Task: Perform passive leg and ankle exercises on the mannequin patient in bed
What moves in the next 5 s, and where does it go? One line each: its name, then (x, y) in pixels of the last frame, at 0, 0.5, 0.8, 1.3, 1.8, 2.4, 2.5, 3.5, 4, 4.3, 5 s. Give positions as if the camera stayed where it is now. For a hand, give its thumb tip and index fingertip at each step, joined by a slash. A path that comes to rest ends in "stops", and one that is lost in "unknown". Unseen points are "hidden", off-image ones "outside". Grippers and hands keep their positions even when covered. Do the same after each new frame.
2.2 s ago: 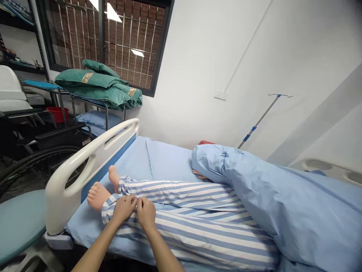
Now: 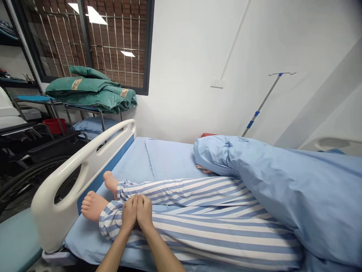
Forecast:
left hand: (138, 197)/(140, 201) (139, 197)/(140, 205) (141, 190)/(140, 200) (148, 197)/(148, 206) (153, 195)/(151, 206) (159, 197)/(160, 209) (159, 197)/(160, 209) (178, 200)/(179, 210) (181, 197)/(182, 208) (186, 203)/(185, 207) (191, 200)/(192, 210)
right hand: (141, 195)/(136, 204) (143, 199)/(139, 209) (148, 197)/(143, 207) (152, 196)/(149, 207) (160, 199)/(157, 211) (171, 199)/(170, 211) (172, 200)/(171, 212) (188, 200)/(186, 213) (187, 204)/(183, 214) (191, 201)/(188, 211) (211, 204)/(209, 217)

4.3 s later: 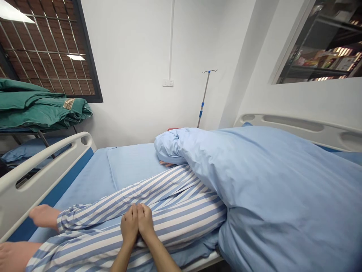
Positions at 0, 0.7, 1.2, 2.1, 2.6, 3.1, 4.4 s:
mannequin leg in striped pajamas: (128, 240) (128, 241) (128, 242) (132, 241) (132, 243) (133, 243) (144, 238)
left hand: (137, 208)/(138, 211) (140, 203)/(142, 212) (152, 204)/(156, 209) (168, 198)/(171, 205) (169, 199)/(172, 208) (183, 192)/(187, 200) (84, 223)/(79, 238)
right hand: (139, 204)/(137, 215) (155, 200)/(156, 213) (156, 200)/(156, 211) (171, 199)/(172, 209) (180, 194)/(181, 204) (186, 191)/(187, 200) (190, 192)/(195, 201)

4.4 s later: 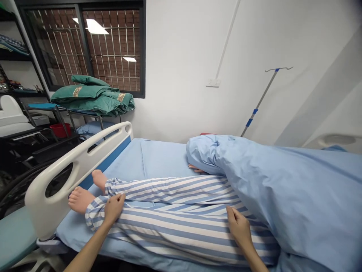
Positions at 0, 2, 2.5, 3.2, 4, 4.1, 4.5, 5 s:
mannequin leg in striped pajamas: (170, 229) (162, 228) (160, 227) (156, 225) (156, 224) (154, 225) (153, 224) (154, 226)
right hand: (228, 207)/(231, 219) (135, 193)/(133, 202) (139, 195)/(136, 205) (144, 192)/(141, 201) (155, 194)/(151, 203) (156, 194)/(151, 203) (160, 193)/(157, 203) (166, 197)/(160, 205)

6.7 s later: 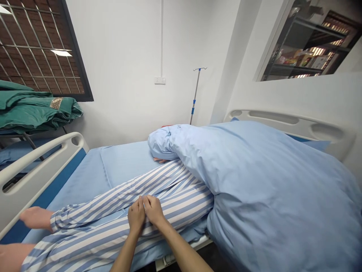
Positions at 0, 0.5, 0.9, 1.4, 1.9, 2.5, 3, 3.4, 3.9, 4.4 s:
mannequin leg in striped pajamas: (117, 238) (119, 236) (118, 234) (122, 233) (126, 229) (129, 228) (135, 223) (131, 231) (130, 231) (135, 229)
left hand: (141, 198)/(145, 203) (143, 193)/(146, 205) (154, 195)/(157, 198) (156, 193)/(158, 204) (167, 187)/(171, 195) (169, 188)/(171, 199) unknown
right hand: (146, 195)/(145, 206) (155, 194)/(156, 205) (158, 191)/(157, 201) (167, 188)/(167, 199) (171, 186)/(170, 196) (177, 183)/(178, 193) (183, 181)/(183, 189) (185, 178)/(186, 187) (189, 179)/(191, 187) (188, 180)/(190, 188)

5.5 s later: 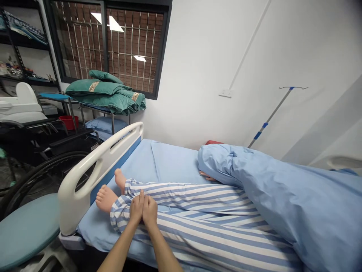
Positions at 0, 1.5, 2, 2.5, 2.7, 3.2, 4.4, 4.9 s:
mannequin leg in striped pajamas: (187, 234) (184, 233) (188, 232) (183, 231) (183, 232) (180, 229) stops
right hand: (146, 194)/(142, 204) (154, 197)/(149, 204) (161, 194)/(154, 201) (161, 194)/(156, 202) (164, 197)/(158, 205) (170, 195)/(163, 202) (175, 198)/(168, 203) (177, 198)/(171, 205)

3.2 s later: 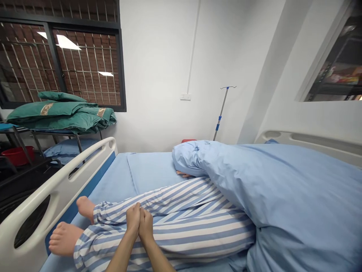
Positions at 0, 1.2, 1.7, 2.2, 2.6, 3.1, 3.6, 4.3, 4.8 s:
left hand: (139, 204)/(140, 212) (145, 205)/(146, 214) (147, 209)/(150, 217) (147, 208)/(149, 219) (148, 203)/(149, 214) (151, 208)/(155, 218) (151, 208)/(155, 217) (159, 205)/(162, 215) (158, 208)/(163, 216)
right hand: (143, 207)/(137, 217) (148, 208)/(142, 216) (150, 207)/(145, 217) (150, 207)/(146, 218) (154, 207)/(148, 217) (155, 207)/(151, 217) (155, 206)/(152, 217) (162, 204)/(158, 214) (161, 197)/(160, 209)

